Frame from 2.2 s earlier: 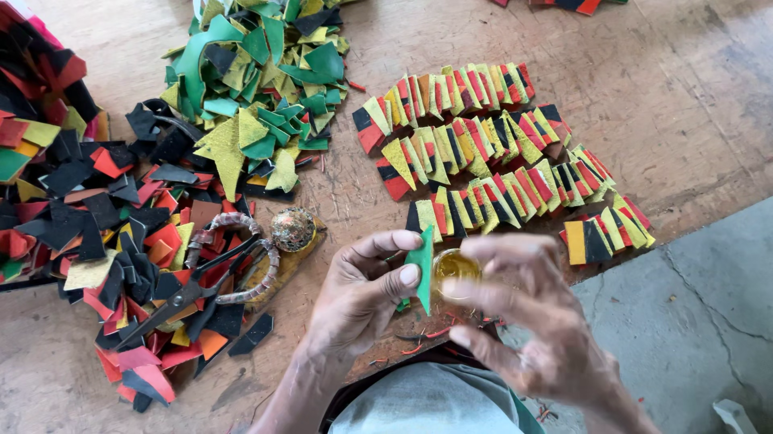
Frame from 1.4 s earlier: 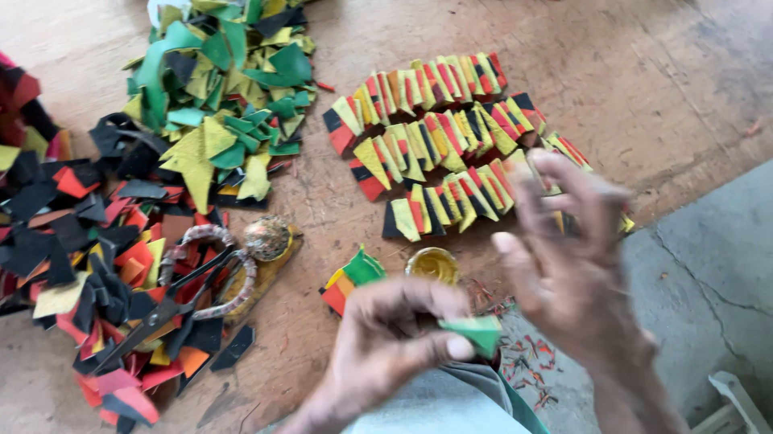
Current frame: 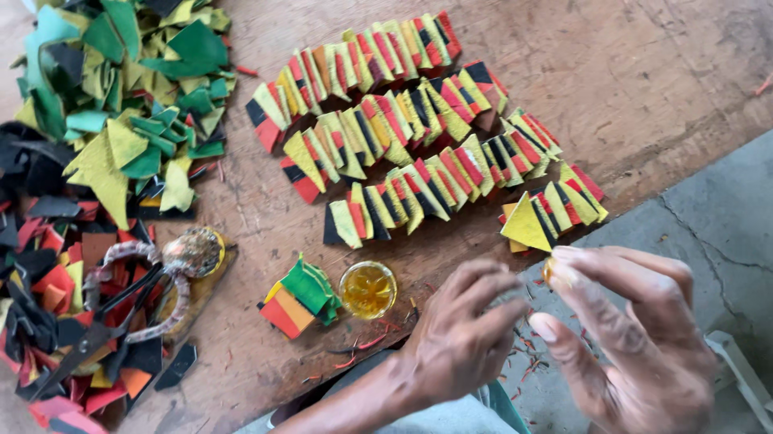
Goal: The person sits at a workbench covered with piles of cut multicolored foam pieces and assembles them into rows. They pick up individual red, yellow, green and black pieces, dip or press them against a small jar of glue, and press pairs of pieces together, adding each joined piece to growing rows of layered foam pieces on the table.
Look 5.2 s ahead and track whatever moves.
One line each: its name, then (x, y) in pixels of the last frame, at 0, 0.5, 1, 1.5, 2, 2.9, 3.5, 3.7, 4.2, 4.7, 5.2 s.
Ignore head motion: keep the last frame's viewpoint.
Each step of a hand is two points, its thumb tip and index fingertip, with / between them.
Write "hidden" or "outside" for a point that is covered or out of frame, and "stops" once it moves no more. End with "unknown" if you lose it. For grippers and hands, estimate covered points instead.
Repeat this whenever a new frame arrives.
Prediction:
small glass glue jar: (368, 289) (368, 289) (368, 289) (368, 289) (368, 289) (368, 289) (361, 285) (345, 295) stops
red and orange foam piece: (286, 313) (286, 313) (283, 307) (278, 310) (249, 329) (268, 326) (281, 323) (293, 314) (300, 307) (313, 305) (463, 334)
left hand: (507, 327)/(527, 299) (304, 304)/(296, 273) (284, 321)/(262, 288) (291, 325)/(262, 299) (273, 334)/(252, 302) (328, 355)/(344, 303) (280, 324)/(256, 294) (288, 315)/(280, 297) (291, 301)/(295, 274) (306, 296)/(312, 267) (452, 364)/(460, 361)
right hand: (535, 314)/(558, 275) (405, 371)/(383, 313) (381, 315)/(377, 284) (384, 322)/(368, 286) (414, 341)/(376, 293) (412, 377)/(448, 324) (354, 324)/(396, 226) (366, 357)/(378, 276) (350, 343)/(316, 330) (353, 363)/(323, 334) (574, 348)/(587, 342)

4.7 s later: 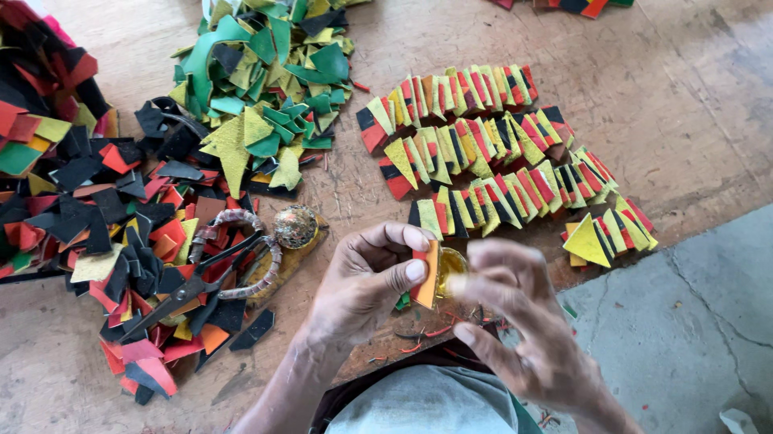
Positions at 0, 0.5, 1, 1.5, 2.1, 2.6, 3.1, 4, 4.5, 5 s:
red and orange foam piece: (424, 274) (564, 310) (584, 247) stops
green foam piece with yellow back: hidden hidden hidden hidden (388, 265) (390, 268) (389, 278) (406, 276) (411, 260) (408, 253)
left hand: (417, 266)/(422, 244) (543, 345)/(559, 335) (577, 281)/(585, 267) (578, 309)/(594, 286) (416, 305)/(415, 287) (389, 289)/(386, 260) (385, 299)/(382, 288) (397, 288)/(400, 255) (402, 277)/(400, 241) (402, 261)/(395, 226)
right hand: (453, 331)/(450, 288) (665, 334)/(682, 324) (663, 301)/(681, 286) (628, 314)/(650, 290) (536, 325)/(548, 290) (462, 325)/(453, 279) (468, 319)/(456, 280) (446, 316)/(422, 288) (440, 301)/(418, 273) (445, 325)/(414, 290)

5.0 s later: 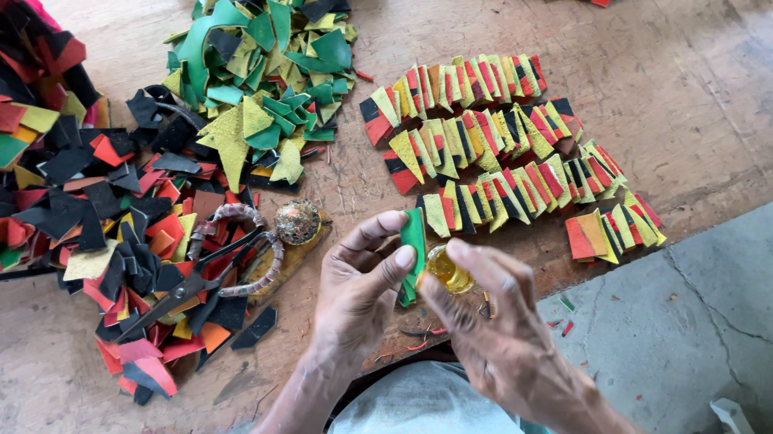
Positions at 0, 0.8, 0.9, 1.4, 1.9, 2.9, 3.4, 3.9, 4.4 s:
green foam piece with yellow back: (413, 246) (584, 266) (586, 255) (583, 244) stops
black and yellow foam piece: (368, 283) (368, 283) (368, 283) (368, 283) (368, 283) (376, 279) (375, 282) (394, 293) (410, 294)
left hand: (407, 254)/(399, 218) (560, 286)/(578, 276) (567, 282)/(580, 266) (549, 273)/(576, 249) (503, 381)/(520, 360) (382, 301)/(363, 259) (383, 296)/(376, 262) (391, 301)/(392, 267) (405, 298)/(413, 259)
right hand: (450, 320)/(421, 284) (661, 286)/(673, 265) (662, 283)/(674, 260) (636, 287)/(648, 265) (506, 344)/(492, 288) (482, 317)/(470, 275) (550, 310)/(616, 261) (448, 385)/(438, 290) (450, 371)/(439, 302)

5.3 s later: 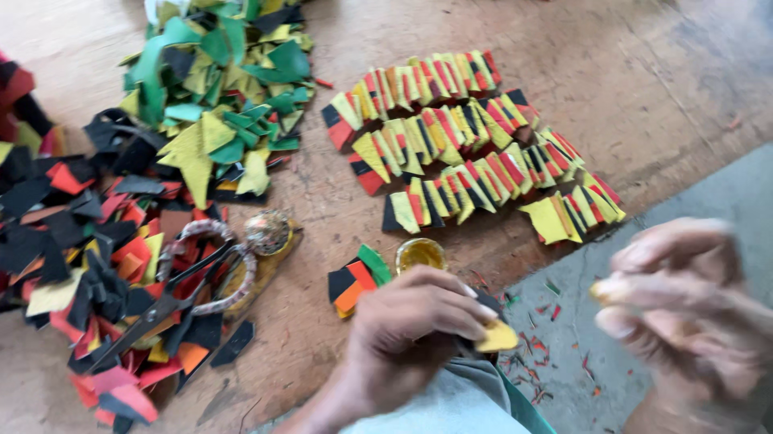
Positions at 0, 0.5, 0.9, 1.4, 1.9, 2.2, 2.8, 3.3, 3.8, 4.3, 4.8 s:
black and yellow foam piece: (489, 328) (547, 240) (546, 227) (536, 220) stops
narrow green foam piece with yellow back: (374, 262) (374, 262) (374, 262) (374, 262) (368, 262) (374, 271) (399, 257) (407, 264) (395, 243) (386, 220) (430, 264)
left hand: (461, 343)/(462, 329) (527, 271)/(536, 257) (518, 260)/(540, 240) (505, 387)/(508, 381) (357, 277)/(383, 259) (359, 269)/(366, 274) (391, 262)/(393, 238) (398, 267)/(404, 241) (384, 250)/(390, 223) (376, 230)/(370, 202) (428, 271)/(426, 242)
right hand: (600, 328)/(612, 301) (629, 279)/(655, 250) (613, 277)/(641, 244) (566, 294)/(583, 257) (483, 300)/(480, 257) (476, 301)/(471, 258) (454, 316)/(446, 239) (432, 298)/(432, 233) (426, 285)/(406, 262) (433, 279)/(422, 251) (461, 200)/(429, 157)

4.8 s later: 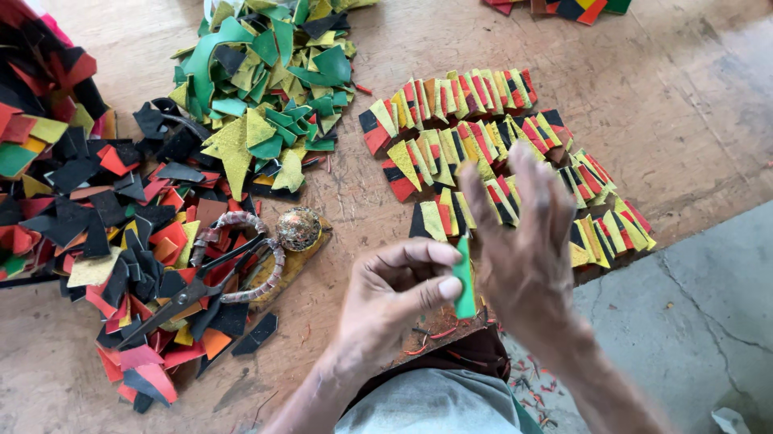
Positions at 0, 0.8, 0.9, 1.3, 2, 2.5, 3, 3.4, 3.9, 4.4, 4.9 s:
narrow green foam piece with yellow back: (464, 277) (573, 272) (575, 258) (573, 248) stops
red, orange and black foam piece: (391, 290) (391, 290) (391, 290) (391, 290) (383, 285) (379, 295) (394, 293) (411, 274) (399, 256) (407, 248) (564, 317)
left hand: (456, 283)/(455, 255) (552, 296)/(567, 282) (560, 281)/(573, 266) (556, 283)/(572, 260) (379, 304)/(365, 268) (382, 305)/(369, 297) (392, 301)/(386, 282) (412, 280)/(414, 254) (399, 261)/(399, 233) (406, 256)/(405, 228) (525, 347)/(542, 338)
right hand: (493, 216)/(470, 172) (646, 292)/(677, 252) (644, 291)/(676, 250) (630, 304)/(658, 266) (510, 320)/(513, 276) (487, 311)/(479, 254) (453, 303)/(458, 238) (440, 287)/(432, 240) (446, 307)/(422, 284) (426, 314)/(415, 277) (702, 326)/(713, 313)

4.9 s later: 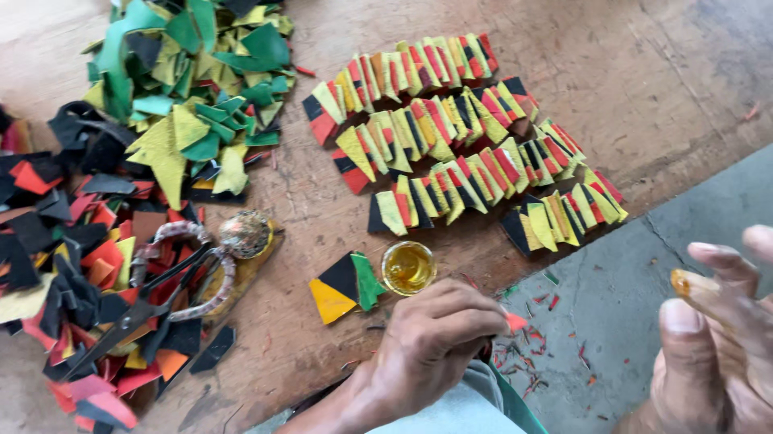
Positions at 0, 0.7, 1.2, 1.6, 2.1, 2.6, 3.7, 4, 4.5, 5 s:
red, orange and black foam piece: (511, 321) (547, 227) (526, 227) (512, 234) stops
pointed green foam piece: (365, 276) (365, 276) (365, 276) (365, 276) (364, 281) (344, 277) (370, 251) (357, 235) (364, 253) (368, 247)
left hand: (489, 339)/(504, 330) (526, 270)/(530, 262) (511, 305)/(527, 272) (394, 312)/(392, 291) (381, 285)/(370, 266) (345, 291)/(345, 275) (367, 251)/(369, 219) (355, 238)/(351, 203) (362, 253)/(361, 219) (365, 250)/(364, 218)
right hand: (668, 308)/(678, 294) (629, 273)/(645, 269) (593, 286)/(611, 273) (548, 297)/(581, 235) (509, 283)/(531, 224) (487, 292)/(482, 217) (410, 270)/(380, 228) (407, 338)/(350, 312) (401, 268)/(370, 221) (409, 282)/(383, 232)

